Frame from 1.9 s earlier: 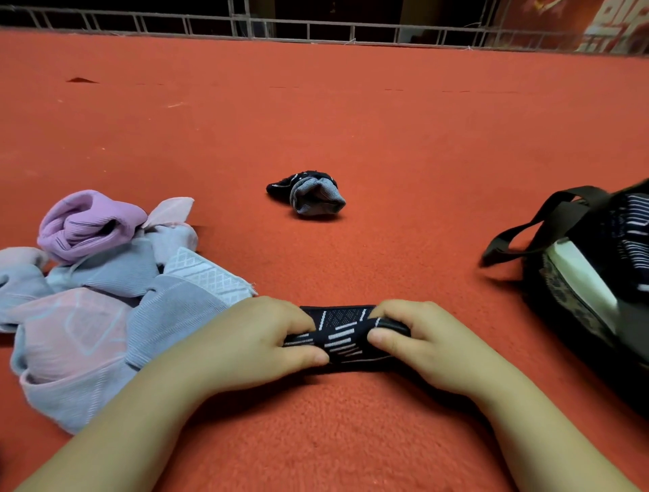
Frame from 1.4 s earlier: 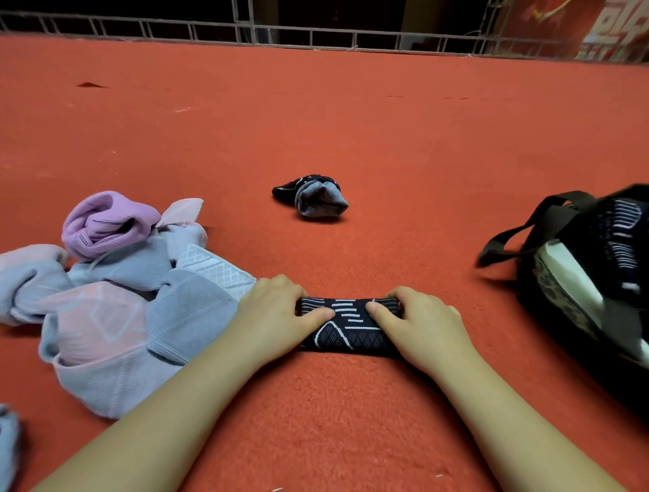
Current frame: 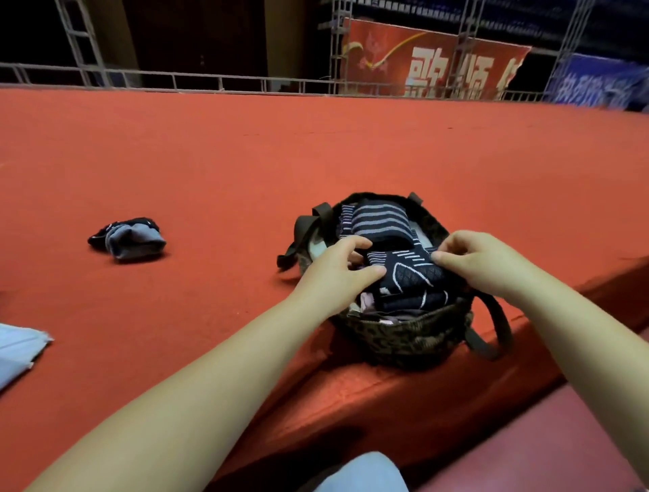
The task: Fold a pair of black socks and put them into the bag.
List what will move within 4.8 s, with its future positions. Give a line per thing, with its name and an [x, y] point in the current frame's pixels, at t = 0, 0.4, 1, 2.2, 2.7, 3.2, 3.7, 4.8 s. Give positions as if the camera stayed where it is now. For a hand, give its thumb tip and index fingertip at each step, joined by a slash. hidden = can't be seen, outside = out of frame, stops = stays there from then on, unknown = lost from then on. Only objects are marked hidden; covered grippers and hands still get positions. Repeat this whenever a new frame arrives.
black sock with white pattern: [129, 239] [129, 239] [129, 239] [152, 249] [159, 270] [154, 282] [147, 274] [184, 288]
left hand: [384, 264]/[375, 239] [385, 267]/[382, 247] [296, 271]/[299, 263] [87, 261]/[110, 268] [130, 279]/[121, 274] [125, 276]/[122, 283] [91, 258]/[88, 260] [52, 255]/[59, 272]
right hand: [429, 254]/[438, 263] [415, 269]/[415, 257] [324, 241]/[327, 244] [115, 249]/[138, 264] [159, 249]/[108, 288] [143, 279]/[167, 286] [162, 254]/[169, 274] [177, 248]/[173, 258]

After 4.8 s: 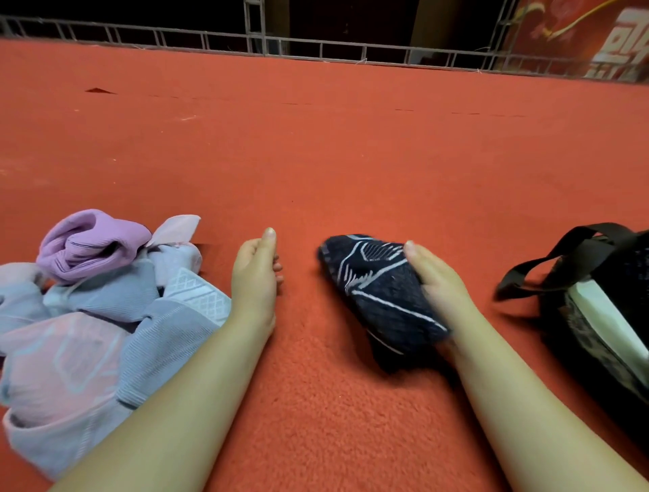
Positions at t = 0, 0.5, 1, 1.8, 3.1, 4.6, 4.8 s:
black sock with white pattern: [383, 292] [372, 278] [370, 303] [367, 299] hidden [302, 461] [308, 409]
left hand: [269, 225]/[274, 246] [333, 265]/[322, 272] [348, 308]/[344, 278] [370, 269]/[349, 235] unknown
right hand: [395, 245]/[389, 257] [405, 239]/[413, 254] [394, 262]/[424, 236] [346, 189]/[362, 196] unknown

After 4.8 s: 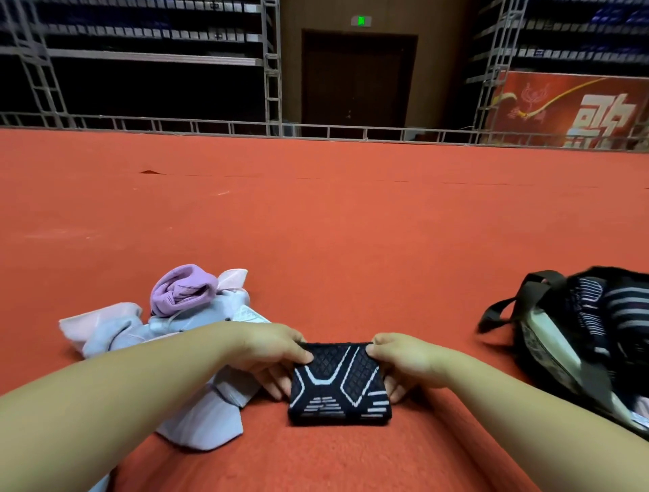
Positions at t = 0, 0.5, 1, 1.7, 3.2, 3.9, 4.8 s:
black sock with white pattern: [339, 383] [349, 383] [341, 384] [339, 391] outside outside hidden
left hand: [311, 360]/[313, 363] [335, 409]/[343, 369] [324, 400]/[335, 373] [315, 376]/[303, 370] outside [624, 327]/[610, 341] [275, 346]/[273, 351]
right hand: [366, 349]/[367, 362] [369, 356]/[373, 366] [373, 404]/[375, 402] [357, 373]/[368, 380] outside outside/[643, 305] [314, 352]/[318, 329]

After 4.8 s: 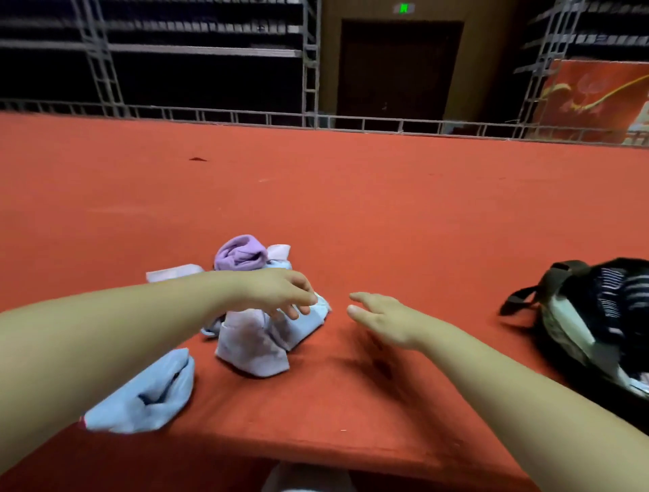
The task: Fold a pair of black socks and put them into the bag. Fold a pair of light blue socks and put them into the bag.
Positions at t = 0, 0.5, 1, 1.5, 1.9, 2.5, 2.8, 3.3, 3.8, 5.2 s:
light blue sock: [302, 323] [286, 313] [305, 324] [359, 279] [358, 280] [357, 290] [355, 287] [365, 297] [354, 301] [371, 347]
left hand: [315, 300]/[313, 303] [249, 302]/[244, 304] [290, 296]/[283, 304] [356, 305]/[356, 294] [352, 286]/[352, 293] [342, 278]/[352, 280] [331, 269]/[345, 269] [341, 278]/[338, 282] [302, 255]/[321, 263] [330, 289]/[323, 296]
right hand: [346, 309]/[349, 294] [291, 312]/[298, 295] [307, 308]/[320, 313] [370, 276]/[353, 284] [386, 270]/[355, 284] [355, 283]/[362, 288] [365, 280]/[358, 279] [392, 274]/[377, 275] [389, 271]/[395, 281] [398, 347]/[413, 351]

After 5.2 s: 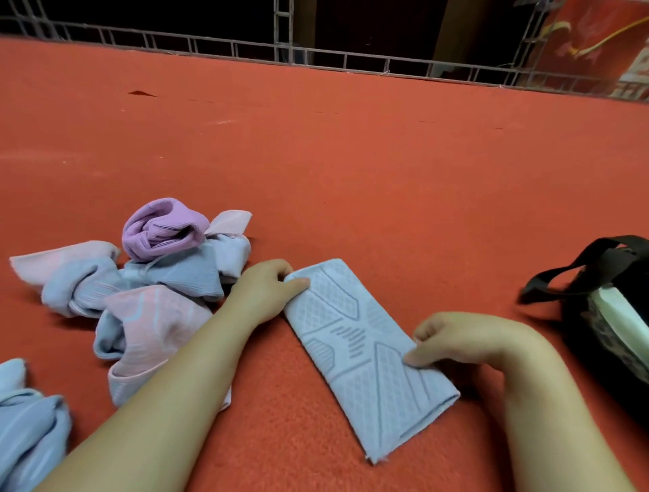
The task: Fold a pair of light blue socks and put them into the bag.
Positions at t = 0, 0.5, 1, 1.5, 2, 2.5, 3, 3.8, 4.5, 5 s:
light blue sock: [360, 350] [369, 336] [377, 343] [373, 257] [359, 289] [356, 372] [364, 363] [360, 372] [361, 389] [365, 410]
left hand: [306, 276]/[295, 286] [299, 252]/[281, 273] [321, 253]/[284, 248] [354, 173]/[361, 170] [320, 271]/[316, 260] [329, 324]/[321, 329] [341, 378]/[356, 345] [341, 393]/[340, 371] [339, 357]/[314, 378] [340, 385]/[313, 383]
right hand: [399, 361]/[422, 371] [378, 297]/[395, 304] [408, 330]/[366, 296] [405, 181]/[386, 192] [386, 282]/[402, 276] [387, 349]/[395, 358] [378, 325]/[398, 325] [394, 391]/[399, 394] [379, 357]/[388, 365] [382, 388]/[416, 405]

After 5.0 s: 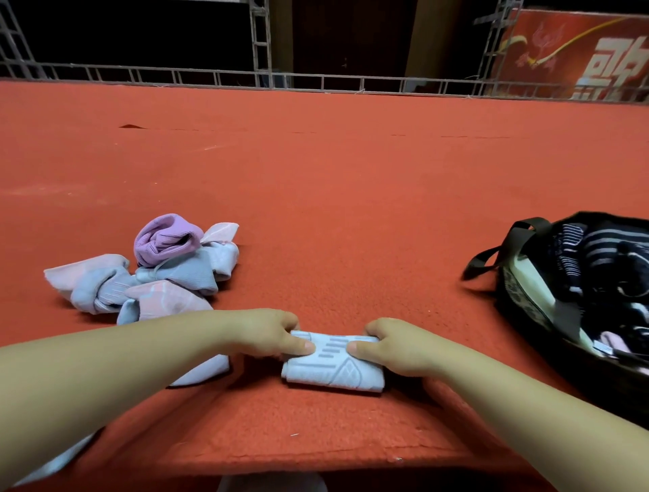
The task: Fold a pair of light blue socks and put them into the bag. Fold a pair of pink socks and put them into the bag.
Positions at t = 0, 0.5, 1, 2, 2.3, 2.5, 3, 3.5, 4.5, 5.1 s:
light blue sock: [334, 361] [413, 308] [604, 248] [599, 238] [590, 242] [599, 237] [604, 228] [630, 229] [630, 229] hidden
camouflage bag: [578, 302] [578, 302] [578, 302] [578, 302] outside outside outside outside [626, 291] [626, 291]
left hand: [314, 344]/[294, 345] [412, 287]/[413, 291] [608, 235]/[565, 230] [581, 207]/[569, 225] [599, 228]/[590, 231] [601, 209]/[590, 218] [630, 187]/[593, 171] [644, 345]/[605, 320] [279, 306]/[281, 310] [191, 329]/[179, 332]
right hand: [346, 344]/[373, 354] [429, 295]/[437, 280] outside [629, 254]/[603, 257] [615, 264]/[588, 236] [606, 267]/[586, 236] [630, 232]/[601, 219] [631, 275]/[623, 249] [314, 312]/[317, 300] [212, 321]/[218, 305]

